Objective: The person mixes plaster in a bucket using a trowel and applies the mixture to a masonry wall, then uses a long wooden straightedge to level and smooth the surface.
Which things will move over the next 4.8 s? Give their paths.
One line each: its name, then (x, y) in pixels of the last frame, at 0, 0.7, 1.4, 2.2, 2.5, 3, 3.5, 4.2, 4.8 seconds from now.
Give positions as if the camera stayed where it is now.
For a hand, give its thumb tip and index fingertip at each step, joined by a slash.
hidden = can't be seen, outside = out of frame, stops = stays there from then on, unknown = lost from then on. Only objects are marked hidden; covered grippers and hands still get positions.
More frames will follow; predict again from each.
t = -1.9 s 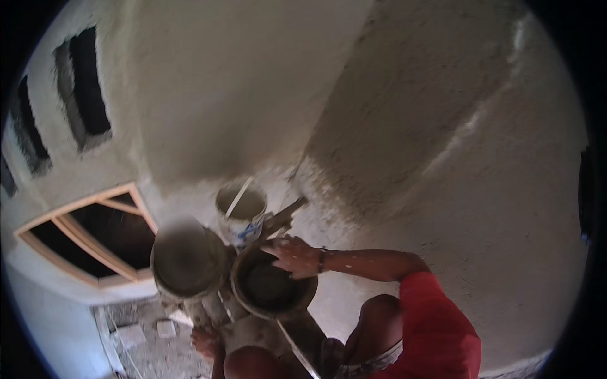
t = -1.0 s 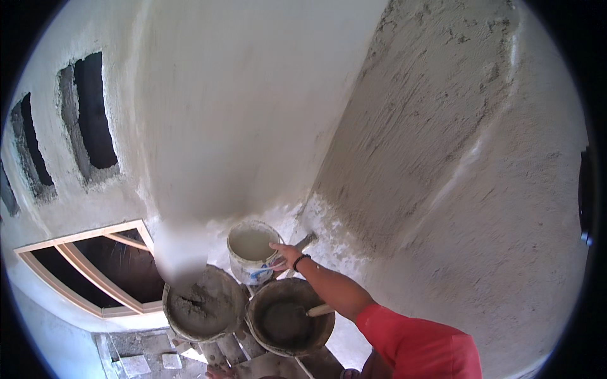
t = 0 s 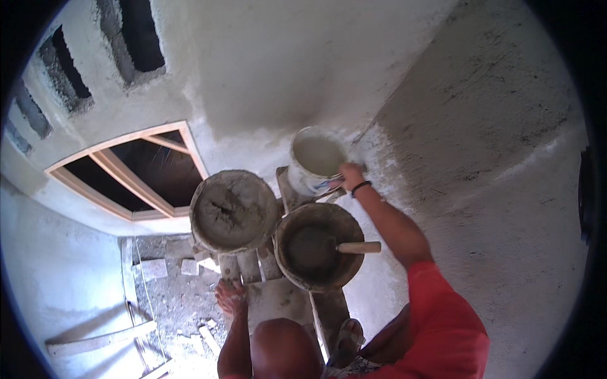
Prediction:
white plastic bucket with blue label: (318, 161) (354, 185) (350, 200) (352, 193) (340, 173) (295, 169) stops
right hand: (328, 187)/(338, 173) (390, 169)/(381, 156) (391, 168)/(380, 154) (392, 164)/(381, 151) (378, 157)/(372, 148) (317, 173)/(322, 171) (331, 167)/(338, 153) (355, 252)/(354, 250) (344, 253)/(345, 251)

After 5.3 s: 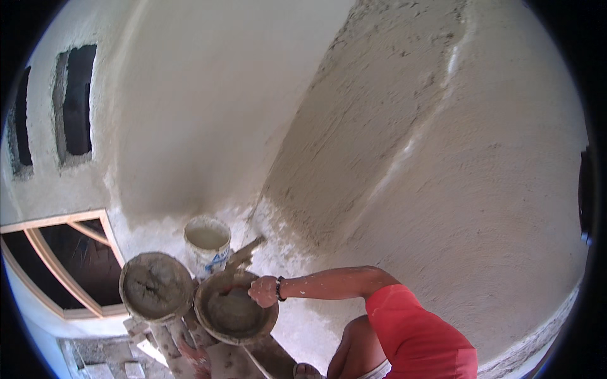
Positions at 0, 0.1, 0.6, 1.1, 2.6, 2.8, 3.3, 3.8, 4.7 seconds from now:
trowel with wooden handle: (247, 295) (252, 293) (251, 298) (251, 292) (263, 307) (255, 291) (252, 304) (259, 308) (237, 297)
left hand: (199, 343)/(178, 336) (220, 333)/(196, 322) (234, 333)/(203, 318) (231, 332)/(206, 315) (223, 325)/(202, 306) (222, 325)/(201, 305) (222, 326)/(201, 306) (218, 327)/(199, 309) (205, 326)/(186, 310)
right hand: (260, 299)/(261, 297) (266, 298)/(266, 296) (262, 302)/(264, 298) (259, 289)/(260, 288) (279, 314)/(278, 312) (268, 295)/(270, 294) (262, 306)/(263, 305) (270, 316)/(270, 312) (246, 310)/(243, 302)

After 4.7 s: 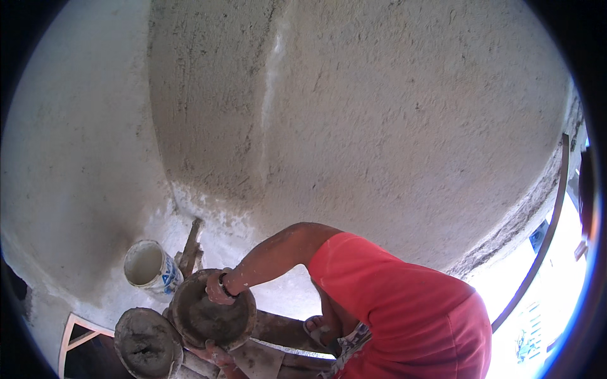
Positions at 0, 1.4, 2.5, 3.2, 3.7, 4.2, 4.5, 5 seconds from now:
dark plaster mixing bucket: (213, 311) (218, 309) (216, 303) (218, 307) (220, 298) (219, 306) stops
trowel with wooden handle: (209, 299) (235, 295) (214, 287) (214, 284) (236, 290) (213, 290) (229, 286) (206, 282)
left hand: (208, 344)/(184, 341) (214, 333)/(189, 333) (207, 322)/(184, 326) (205, 323)/(187, 323) (227, 328)/(208, 327) (229, 339)/(208, 338) (224, 338)/(199, 338) (225, 332)/(203, 332)
right hand: (225, 306)/(217, 299) (245, 290)/(243, 288) (214, 286)/(214, 282) (214, 283)/(216, 275) (244, 286)/(243, 283) (212, 285)/(213, 283) (239, 281)/(239, 279) (208, 278)/(209, 277)

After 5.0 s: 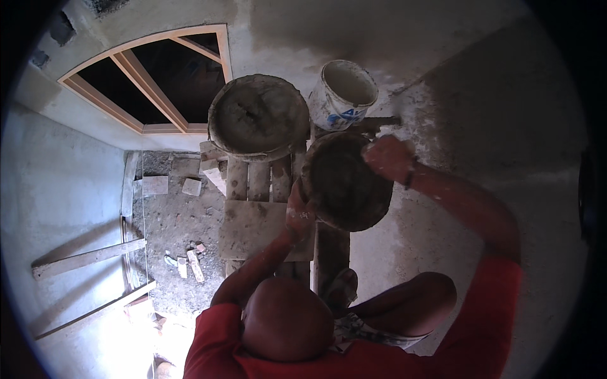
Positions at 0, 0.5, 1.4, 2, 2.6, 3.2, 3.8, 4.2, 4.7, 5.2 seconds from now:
trowel with wooden handle: (363, 157) (370, 186) (352, 168) (361, 152) (366, 153) (362, 158) (365, 158) (362, 196) (364, 189) (361, 178)
left hand: (317, 197)/(303, 173) (307, 190)/(301, 171) (314, 176)/(314, 153) (310, 187)/(302, 173) (310, 180)/(314, 163) (308, 199)/(303, 186) (311, 199)/(302, 183) (331, 214)/(300, 190) (320, 199)/(309, 172) (314, 191)/(311, 165)
right hand: (369, 158)/(370, 158) (378, 189)/(378, 189) (357, 169)/(358, 169) (369, 161)/(369, 158) (370, 168)/(372, 166) (370, 172)/(371, 171) (374, 171)/(373, 170) (377, 201)/(378, 199) (370, 194)/(372, 195) (367, 185)/(370, 185)

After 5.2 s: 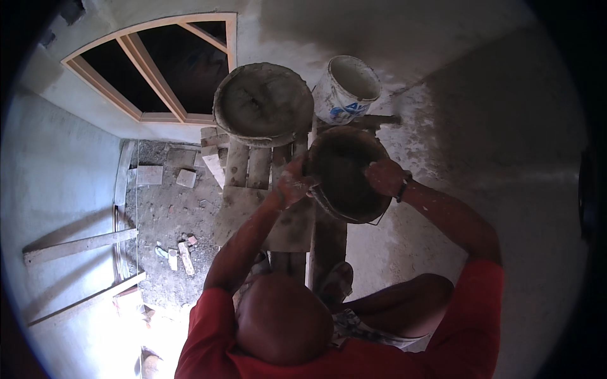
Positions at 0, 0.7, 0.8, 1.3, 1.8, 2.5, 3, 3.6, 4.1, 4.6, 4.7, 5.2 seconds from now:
trowel with wooden handle: (365, 171) (364, 186) (369, 192) (372, 165) (370, 189) (372, 190) (379, 170) (383, 168) (361, 179) (375, 156) (368, 164) (360, 188)
right hand: (371, 179)/(374, 179) (374, 193)/(377, 193) (379, 198)/(382, 195) (381, 168)/(381, 168) (383, 197)/(379, 199) (379, 197)/(381, 196) (387, 176)/(388, 171) (388, 174)/(389, 171) (377, 187)/(379, 186) (384, 163)/(380, 158) (378, 166)/(375, 164) (366, 195)/(367, 194)

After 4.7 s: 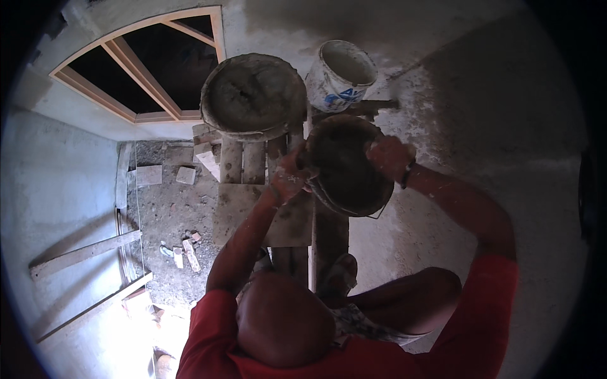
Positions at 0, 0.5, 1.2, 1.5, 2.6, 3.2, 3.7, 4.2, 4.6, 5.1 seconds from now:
trowel with wooden handle: (367, 152) (360, 178) (372, 177) (371, 150) (364, 173) (367, 180) (360, 182) (363, 185) (357, 159) (354, 165)
left hand: (318, 172)/(312, 141) (318, 172)/(310, 141) (317, 170)/(310, 142) (308, 174)/(295, 152) (317, 171)/(312, 155) (313, 175)/(295, 154) (324, 206)/(327, 182) unknown
right hand: (378, 153)/(374, 151) (367, 185)/(368, 183) (386, 191)/(385, 185) (381, 159)/(383, 158) (378, 190)/(377, 186) (374, 186)/(374, 184) (371, 190)/(372, 188) (372, 188)/(373, 186) (359, 156)/(361, 158) (366, 180)/(371, 179)

